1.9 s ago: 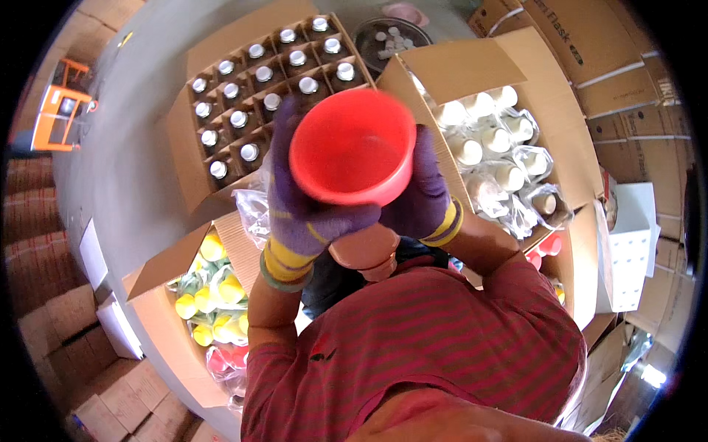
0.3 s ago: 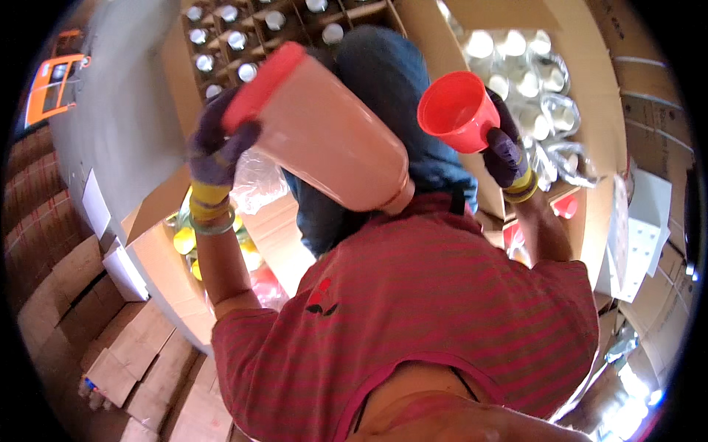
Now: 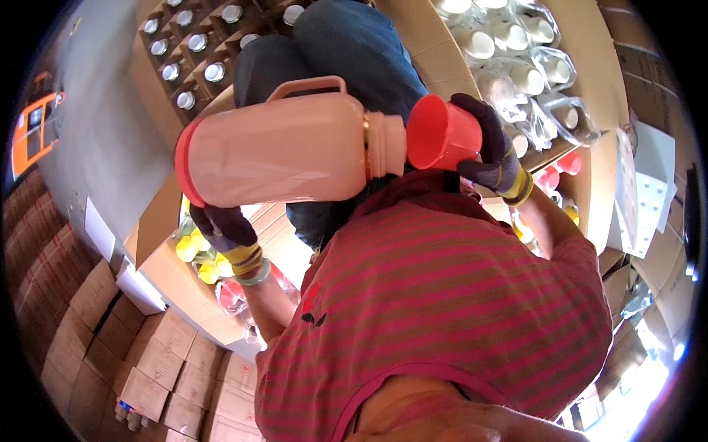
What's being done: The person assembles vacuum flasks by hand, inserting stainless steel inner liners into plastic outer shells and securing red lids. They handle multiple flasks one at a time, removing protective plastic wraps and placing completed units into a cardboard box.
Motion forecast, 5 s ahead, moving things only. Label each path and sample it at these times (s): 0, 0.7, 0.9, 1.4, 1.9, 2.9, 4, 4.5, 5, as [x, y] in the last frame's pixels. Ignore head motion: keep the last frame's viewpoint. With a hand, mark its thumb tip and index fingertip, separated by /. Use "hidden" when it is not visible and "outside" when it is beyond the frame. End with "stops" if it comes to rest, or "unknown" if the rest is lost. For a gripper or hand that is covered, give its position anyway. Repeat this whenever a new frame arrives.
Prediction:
pink vacuum flask with red base: [285, 150] [276, 147] [277, 146] [276, 150] [271, 130] [237, 110] [297, 94] [304, 126] [310, 125]
red cup lid: [445, 134] [392, 136] [397, 143] [395, 152] [387, 156] hidden hidden hidden hidden
left hand: [214, 197]/[204, 182] [209, 201]/[204, 187] [210, 199]/[203, 186] [205, 194]/[200, 180] [188, 167]/[175, 151] [189, 91]/[217, 49] [242, 93]/[236, 50] [241, 98]/[253, 47] [205, 79]/[214, 35]
right hand: [459, 168]/[457, 98] [406, 163]/[400, 106] [403, 128]/[394, 102] [418, 150]/[395, 138] [396, 187]/[389, 130] [285, 156]/[259, 83] [349, 27]/[305, 38] [346, 12]/[299, 27] outside/[289, 3]

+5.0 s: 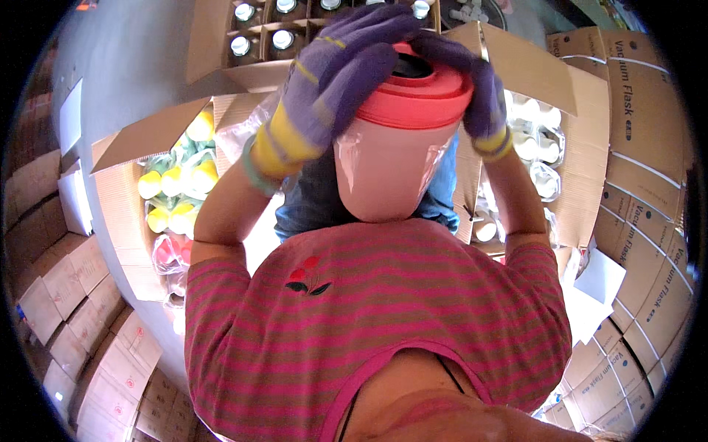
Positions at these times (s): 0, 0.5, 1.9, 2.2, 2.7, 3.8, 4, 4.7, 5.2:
pink vacuum flask with red base: [396, 141] [394, 140] [375, 149] [412, 147] [384, 141] [405, 126] [389, 135] [413, 134] [420, 129]
left hand: [341, 48]/[367, 21] [345, 42]/[371, 9] [370, 43]/[380, 30] [454, 62]/[444, 47] [393, 41]/[407, 39] [373, 52]/[389, 51] [363, 43]/[377, 58] [372, 59]/[363, 62] [391, 79]/[378, 82]
right hand: [470, 71]/[441, 50] [460, 56]/[415, 42] [402, 91]/[383, 55] [495, 81]/[474, 66] [444, 86]/[421, 62] [454, 120]/[415, 77] [408, 125]/[380, 81] [442, 115]/[412, 77] [467, 123]/[431, 81]

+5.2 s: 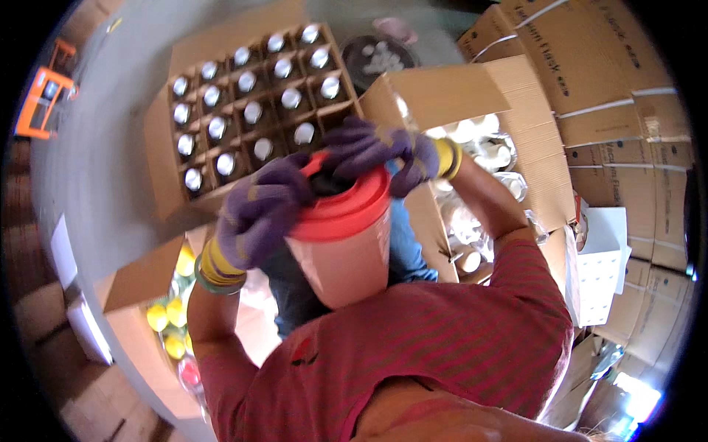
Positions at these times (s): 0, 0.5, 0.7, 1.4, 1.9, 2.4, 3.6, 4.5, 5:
pink vacuum flask with red base: [343, 238] [342, 241] [323, 248] [339, 248] [344, 249] [339, 242] [323, 248] [325, 247] [326, 240]
left hand: [302, 208]/[295, 212] [317, 176]/[332, 164] [294, 164]/[316, 158] [327, 171]/[339, 149] [309, 164]/[340, 143] [324, 151]/[336, 117] [287, 142]/[311, 114] [305, 151]/[329, 120] [296, 151]/[315, 111]
right hand: [383, 210]/[339, 188] [399, 194]/[349, 175] [342, 214]/[314, 189] [382, 197]/[349, 177] [387, 183]/[356, 167] [377, 187]/[345, 172] [334, 224]/[300, 194] [322, 227]/[295, 188] [343, 215]/[310, 189]

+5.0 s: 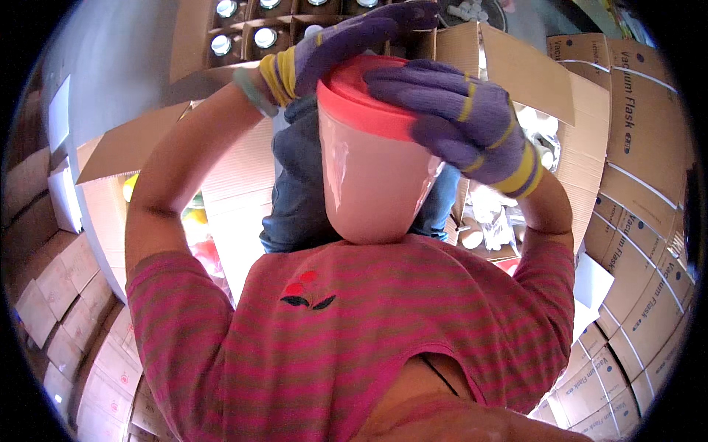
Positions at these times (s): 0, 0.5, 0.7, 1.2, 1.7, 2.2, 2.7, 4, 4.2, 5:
pink vacuum flask with red base: [378, 157] [387, 157] [406, 156] [436, 204] [453, 247] [415, 233] [439, 237] [377, 185] [384, 131] [410, 124]
red cup lid: hidden hidden hidden hidden hidden hidden hidden [327, 233] [372, 227] [422, 215]
small metal wrench tool: hidden hidden hidden hidden [543, 212] [514, 232] [461, 263] hidden hidden [476, 172]
left hand: [389, 41]/[425, 15] [393, 49]/[432, 24] [387, 52]/[412, 24] [359, 188]/[374, 108] [437, 241]/[471, 224] [380, 299]/[400, 286] [410, 286]/[437, 271] [443, 140]/[433, 85] [371, 36]/[369, 29] [310, 51]/[363, 40]
right hand: [420, 139]/[388, 90] [413, 129]/[397, 88] [508, 137]/[501, 94] [443, 218]/[447, 202] [562, 175]/[534, 162] [463, 291]/[458, 283] [470, 221]/[468, 198] [469, 166]/[482, 146] [457, 160]/[471, 131] [401, 173]/[410, 140]

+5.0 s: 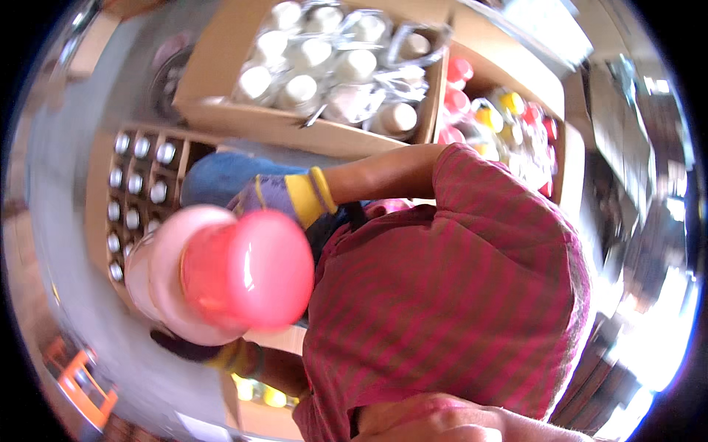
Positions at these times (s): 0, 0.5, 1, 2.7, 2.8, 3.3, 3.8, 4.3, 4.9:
pink vacuum flask with red base: [188, 274] [466, 41] [497, 86] [351, 45] [358, 35] [353, 47] stops
red cup lid: [257, 271] [458, 140] [530, 96] [358, 35] [364, 28] [362, 33] stops
cream flask shell: [407, 80] [407, 80] [407, 80] [119, 156] [119, 196] [143, 323] [202, 347] [159, 271] [202, 276]
clear plastic bag: [403, 84] [403, 84] [403, 84] [111, 107] [101, 161] [149, 368] [206, 364] [150, 255] [252, 260]
left hand: [154, 324]/[154, 279] [149, 237]/[165, 201] [151, 237]/[167, 201] unknown
right hand: [255, 247]/[227, 238] [501, 70]/[499, 59] [502, 107]/[501, 109] [361, 46]/[367, 52] [358, 32]/[367, 30] [228, 230]/[188, 159] [247, 279]/[184, 233] [224, 256]/[187, 229] [153, 353]/[101, 282]

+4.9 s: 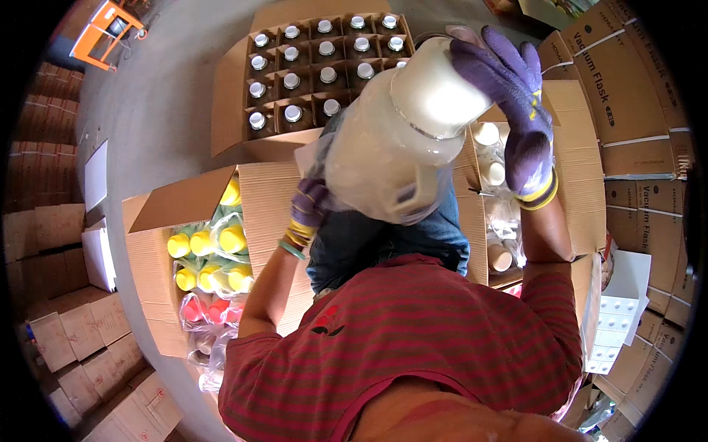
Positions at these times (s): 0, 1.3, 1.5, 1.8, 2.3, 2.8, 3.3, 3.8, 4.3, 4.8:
cream flask shell: [396, 144] [391, 177] [377, 176] [373, 166] [353, 169] [382, 173] [381, 190] [382, 181] [385, 200] [385, 200]
clear plastic bag: [371, 182] [418, 236] [425, 245] [425, 245] [425, 245] [425, 245] hidden hidden hidden hidden
cream threaded base cap: hidden [393, 132] [377, 118] [360, 119] [344, 118] [379, 116] [377, 125] [378, 105] [378, 90] [312, 106]
left hand: [328, 191]/[323, 179] [358, 113]/[381, 110] [356, 112]/[363, 100] [325, 114]/[333, 106] [320, 118]/[312, 96] [224, 101]/[233, 72] [279, 88]/[287, 60] [295, 75]/[298, 49] [347, 91]/[350, 64] [287, 90]/[299, 95]
right hand: [507, 138]/[464, 61] [427, 245]/[418, 231] [426, 188]/[423, 169] [374, 98]/[357, 89] [377, 121]/[382, 81] [523, 96]/[497, 73] [464, 70]/[439, 52] [441, 62]/[412, 45] [405, 85]/[401, 54] [395, 86]/[399, 63]

